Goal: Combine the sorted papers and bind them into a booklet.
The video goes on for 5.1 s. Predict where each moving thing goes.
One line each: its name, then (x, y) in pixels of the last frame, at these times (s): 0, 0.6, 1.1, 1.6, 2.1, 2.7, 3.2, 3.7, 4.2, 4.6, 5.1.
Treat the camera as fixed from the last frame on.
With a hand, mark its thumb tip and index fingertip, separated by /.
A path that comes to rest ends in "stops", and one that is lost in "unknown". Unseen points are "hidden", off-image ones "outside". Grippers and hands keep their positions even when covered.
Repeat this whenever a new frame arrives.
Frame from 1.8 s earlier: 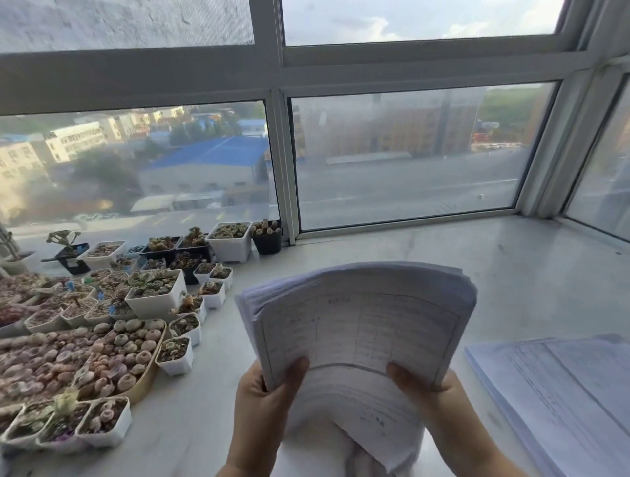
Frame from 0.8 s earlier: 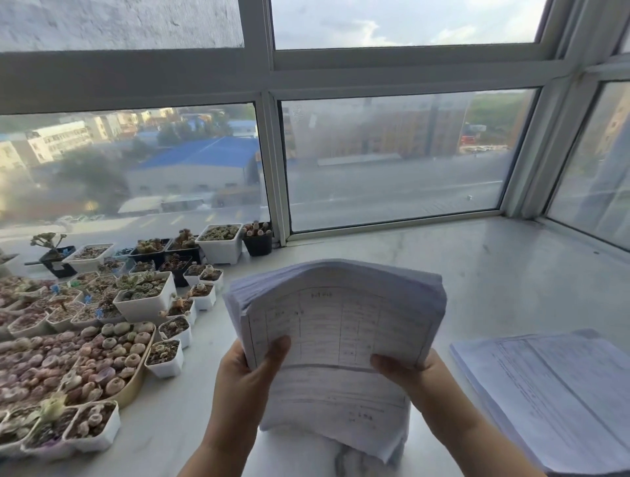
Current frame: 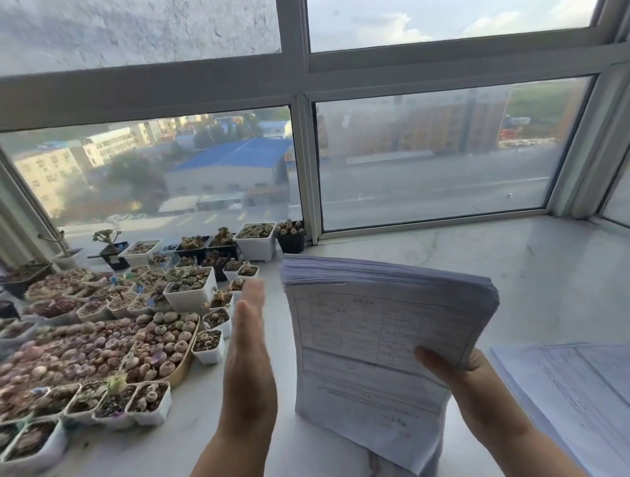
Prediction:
stack of printed forms: (379, 359) (389, 359) (397, 360) (373, 400) (362, 411) (348, 381) stops
left hand: (249, 302)/(269, 273) (274, 285)/(287, 253) (344, 360)/(346, 345) outside/(319, 466) (288, 427)/(298, 415) (278, 386)/(268, 366) (285, 396)/(281, 378) (277, 385)/(273, 378) (278, 382)/(275, 381) (278, 381)/(275, 378) (277, 377)/(275, 372)
right hand: (416, 357)/(404, 338) (414, 355)/(410, 330) (438, 361)/(420, 342) (412, 411)/(390, 417) (445, 391)/(436, 384) (449, 373)/(441, 353) (467, 308)/(466, 331) (467, 315)/(462, 311) (463, 332)/(454, 320) (458, 327)/(456, 321) (471, 341)/(461, 332)

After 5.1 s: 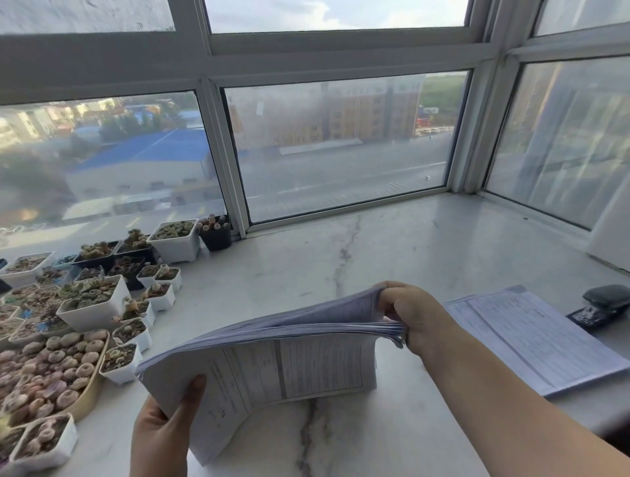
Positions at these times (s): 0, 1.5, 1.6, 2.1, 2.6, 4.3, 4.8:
stack of printed forms: (274, 366) (274, 362) (271, 362) (272, 366) (269, 356) (277, 379) (297, 395)
left hand: (197, 379)/(194, 375) (191, 385)/(190, 366) (191, 383)/(191, 367) (192, 379)/(193, 367) (194, 371)/(195, 361) (222, 423)/(205, 397) (210, 430)/(220, 416)
right hand: (380, 309)/(369, 302) (360, 301)/(345, 295) (358, 310)/(345, 304) (358, 333)/(348, 330) (359, 356)/(350, 315) (353, 358)/(350, 345) (367, 365)/(361, 366)

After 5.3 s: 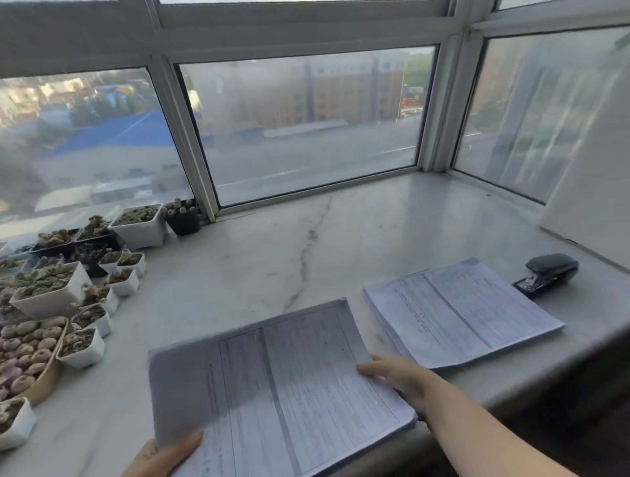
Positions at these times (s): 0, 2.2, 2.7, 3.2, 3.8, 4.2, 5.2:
stack of printed forms: hidden (196, 459) (206, 457) (212, 462) (217, 460) (217, 461) (206, 425)

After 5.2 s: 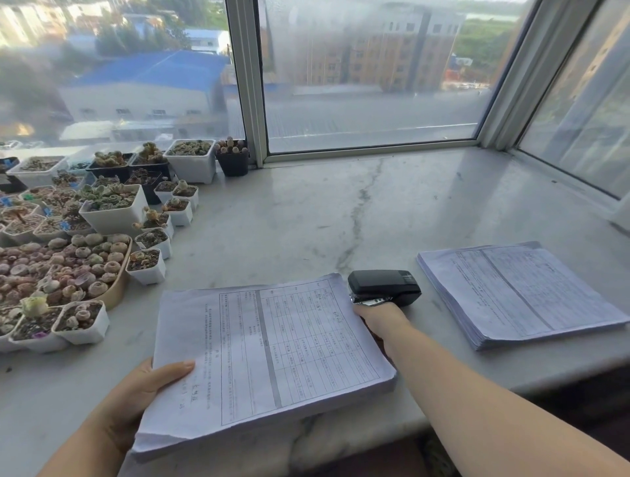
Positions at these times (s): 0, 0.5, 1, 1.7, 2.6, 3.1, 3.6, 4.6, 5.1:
stack of printed forms: (266, 354) (267, 362) (275, 350) (285, 366) (287, 370) (289, 368) (291, 366) (252, 356) (305, 300)
black stapler: (383, 287) (383, 287) (383, 287) (381, 287) (375, 301) (401, 294) (381, 288) stops
left hand: (191, 373)/(208, 369) (199, 384)/(209, 372) (206, 366)/(211, 350) (215, 378)/(227, 361) (228, 378)/(229, 366) unknown
right hand: (354, 305)/(358, 313) (355, 303)/(364, 314) (358, 303)/(371, 310) (397, 273)/(403, 295) (337, 263)/(336, 252) (340, 269)/(338, 265) (406, 287)/(408, 307) (410, 346)/(403, 347) unknown

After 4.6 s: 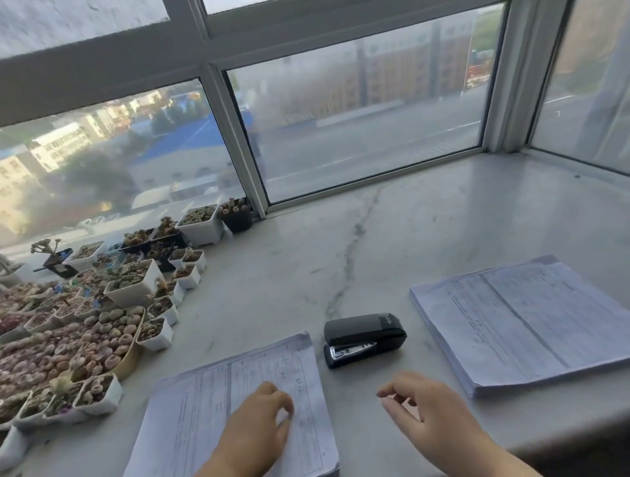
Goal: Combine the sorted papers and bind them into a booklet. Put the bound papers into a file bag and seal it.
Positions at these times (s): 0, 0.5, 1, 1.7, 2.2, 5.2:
stack of printed forms: (236, 418) (250, 418) stops

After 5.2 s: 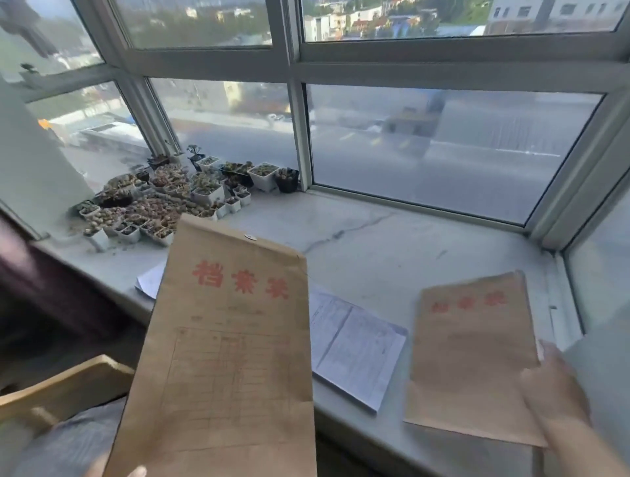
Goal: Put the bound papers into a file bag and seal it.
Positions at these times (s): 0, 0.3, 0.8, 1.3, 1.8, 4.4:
brown paper file bag with red characters: hidden hidden (297, 287) (253, 230) (266, 268) hidden

